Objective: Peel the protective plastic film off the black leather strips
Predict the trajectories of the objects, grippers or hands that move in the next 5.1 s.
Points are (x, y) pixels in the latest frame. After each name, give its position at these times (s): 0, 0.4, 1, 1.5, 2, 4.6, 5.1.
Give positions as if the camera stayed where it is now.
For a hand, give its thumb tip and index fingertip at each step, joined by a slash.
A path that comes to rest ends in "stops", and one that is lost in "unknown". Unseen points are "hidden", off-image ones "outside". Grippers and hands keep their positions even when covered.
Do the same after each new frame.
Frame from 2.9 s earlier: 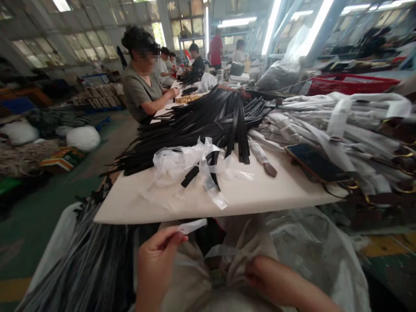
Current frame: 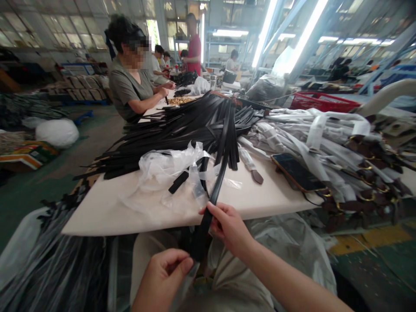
black leather strip: (216, 189) (217, 192) (206, 196) (198, 193) (180, 180) hidden hidden
clear plastic sleeve: (186, 284) (185, 286) (178, 274) (172, 255) (175, 195) hidden hidden
left hand: (193, 257)/(194, 269) (191, 256)/(192, 272) (184, 246)/(187, 256) (178, 233)/(179, 245) (193, 147)/(191, 158) unknown
right hand: (205, 207)/(198, 220) (206, 215)/(195, 219) (187, 227)/(181, 226) (191, 203)/(190, 214) (189, 141)/(195, 150) (209, 138)/(206, 137) (210, 142)/(207, 142)

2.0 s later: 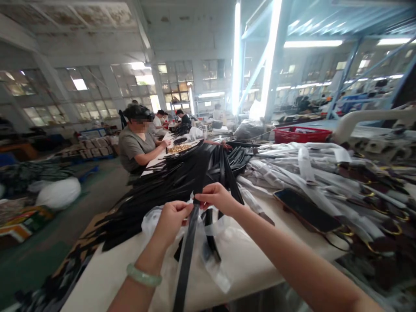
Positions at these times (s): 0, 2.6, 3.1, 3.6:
clear plastic sleeve: hidden hidden (207, 216) (410, 243)
right hand: (193, 198)/(200, 204) (211, 187)/(208, 186) (213, 191)/(209, 192) (358, 227)/(351, 227)

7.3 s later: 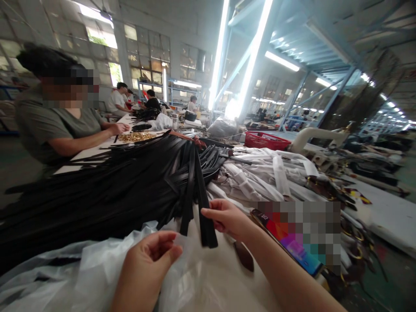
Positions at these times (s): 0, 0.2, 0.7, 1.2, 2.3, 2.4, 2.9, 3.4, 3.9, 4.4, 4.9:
black leather strip: (204, 208) (214, 210) (229, 191) (225, 195) (214, 203) (207, 205) (209, 220) (196, 227) (196, 233) (198, 245) (192, 246)
clear plastic sleeve: hidden (181, 260) (183, 270) (184, 269) (184, 276) (185, 273) (188, 287) (184, 284) (182, 291) outside outside
right hand: (199, 211)/(209, 218) (220, 218)/(215, 222) (211, 208)/(213, 204) (203, 217)/(208, 214) (193, 239)/(198, 231) (189, 251)/(194, 241) (194, 223)/(189, 234) (195, 214)/(185, 233) (195, 223)/(186, 230) (201, 225)/(193, 228) (195, 221)/(186, 227)

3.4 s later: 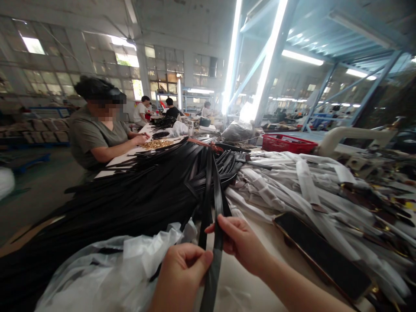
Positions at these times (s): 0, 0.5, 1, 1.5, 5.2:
black leather strip: (219, 230) (219, 235) (221, 248) (217, 247) hidden
clear plastic sleeve: (211, 282) (210, 287) outside (206, 308) hidden
left hand: (218, 251)/(214, 272) (219, 251)/(213, 274) (219, 263)/(212, 282) (218, 253)/(209, 279) (150, 302)/(161, 244)
right hand: (218, 217)/(209, 234) (219, 225)/(210, 232) (224, 228)/(215, 230) (219, 223)/(209, 229) unknown

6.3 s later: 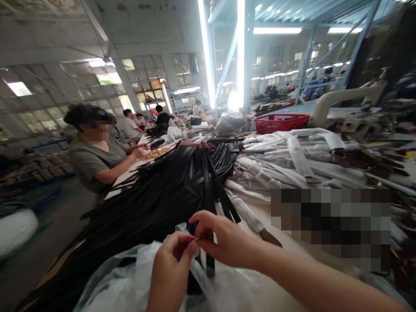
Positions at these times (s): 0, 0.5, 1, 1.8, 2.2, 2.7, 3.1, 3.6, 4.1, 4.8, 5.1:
black leather strip: (216, 191) (209, 208) (202, 204) (206, 223) (210, 212) (209, 209) (211, 208) (203, 216) (208, 218) (199, 246) (200, 254)
clear plastic sleeve: (200, 273) (192, 269) (194, 265) (201, 265) (199, 275) (199, 278) (202, 275) (202, 267) (208, 281) (203, 292) (201, 296)
left hand: (197, 241)/(195, 240) (193, 244)/(187, 238) (189, 240)/(188, 242) (198, 244)/(198, 251) (202, 252)/(198, 264) (207, 256)/(200, 269) (206, 256)/(202, 265) (201, 243)/(204, 271) (208, 252)/(203, 287) (205, 251)/(197, 288) (203, 247)/(201, 281)
right hand: (202, 242)/(191, 223) (206, 212)/(216, 215) (201, 218)/(204, 223) (196, 259)/(204, 259) (208, 244)/(211, 245) (201, 239)/(200, 237) (201, 240)/(200, 237) (201, 219)/(198, 232) (205, 206)/(209, 216) (203, 222)/(211, 238) (203, 252)/(210, 250)

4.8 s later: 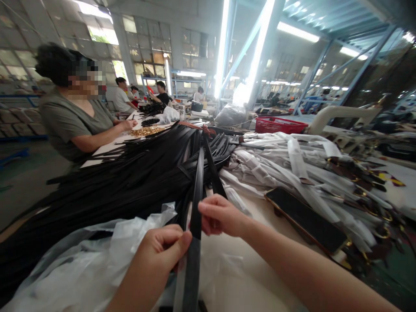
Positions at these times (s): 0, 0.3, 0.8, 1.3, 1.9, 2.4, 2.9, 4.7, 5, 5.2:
black leather strip: (196, 225) (195, 235) (190, 248) (189, 266) outside hidden hidden hidden hidden hidden
clear plastic sleeve: (188, 276) (186, 280) (184, 280) (188, 280) outside hidden hidden hidden hidden hidden
clear plastic sleeve: hidden hidden hidden hidden (174, 311) (174, 311) (174, 311) (187, 286) (182, 297) (173, 264)
left hand: (197, 233)/(181, 271) (195, 229)/(187, 264) (196, 228)/(190, 255) (195, 222)/(183, 256) unknown
right hand: (198, 202)/(202, 221) (196, 233)/(200, 233) (186, 222)/(188, 232) (195, 237)/(196, 233) (202, 209)/(197, 215) (192, 220)/(190, 226) (187, 304)/(180, 270) (187, 243)/(186, 255) (184, 284)/(191, 282) (180, 298)/(191, 296)

